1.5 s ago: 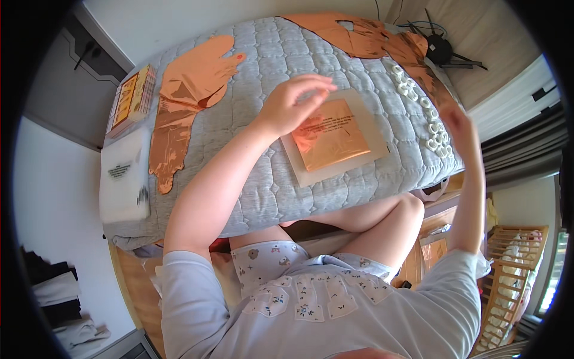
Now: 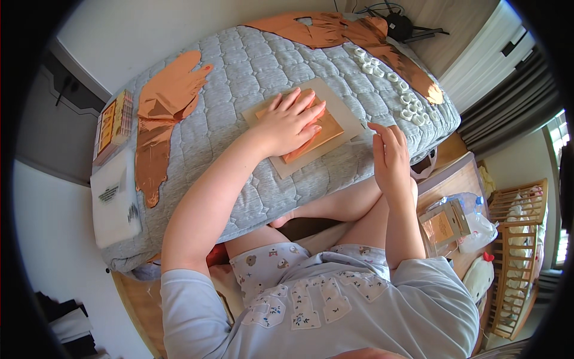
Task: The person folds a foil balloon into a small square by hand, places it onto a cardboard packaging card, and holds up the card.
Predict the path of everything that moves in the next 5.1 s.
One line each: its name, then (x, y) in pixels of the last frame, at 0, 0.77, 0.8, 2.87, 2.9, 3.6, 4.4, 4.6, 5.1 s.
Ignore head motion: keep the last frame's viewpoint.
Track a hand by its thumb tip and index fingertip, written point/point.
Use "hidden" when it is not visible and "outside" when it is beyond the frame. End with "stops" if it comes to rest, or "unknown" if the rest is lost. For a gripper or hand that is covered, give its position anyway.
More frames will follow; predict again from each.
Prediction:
packaging card with folded copper foil balloon in clear sleeve: (303, 127) (305, 130) (305, 130) (310, 128) (310, 128) (309, 129) (309, 129) (310, 129) (310, 139)
left hand: (314, 128)/(321, 103) (314, 131)/(323, 106) (315, 132)/(324, 106) (303, 102)/(308, 75) (300, 97)/(306, 72) (315, 130)/(320, 99) (316, 129)/(320, 99) (315, 130)/(321, 100) (314, 143)/(329, 113)
right hand: (375, 137)/(371, 128) (361, 148)/(369, 144) (359, 150)/(365, 145) (298, 197)/(307, 156) (299, 197)/(308, 156) (311, 186)/(314, 157) (328, 182)/(328, 177) (362, 189)/(363, 193) (362, 173)/(367, 147)

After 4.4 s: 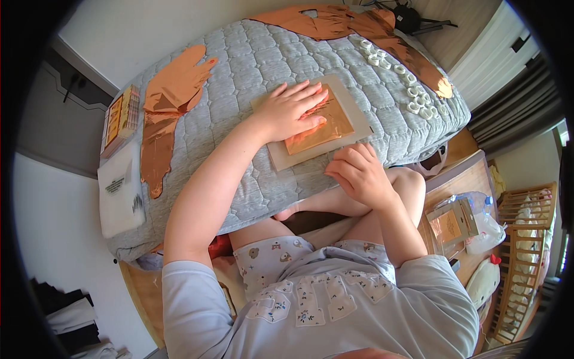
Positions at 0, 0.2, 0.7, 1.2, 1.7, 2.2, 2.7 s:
packaging card with folded copper foil balloon in clear sleeve: (313, 121) (313, 121) (312, 131) (317, 149) (308, 171) (303, 166) (302, 168)
left hand: (320, 122)/(324, 91) (319, 122)/(326, 92) (318, 135)/(333, 105) (292, 184)/(299, 163) (284, 230)/(285, 210) (272, 220)/(274, 209) (260, 214)/(258, 202)
right hand: (331, 175)/(331, 170) (364, 183)/(366, 187) (367, 167)/(372, 140) (362, 184)/(358, 177) (362, 200)/(358, 195) (354, 201)/(351, 194) (353, 198)/(354, 184)

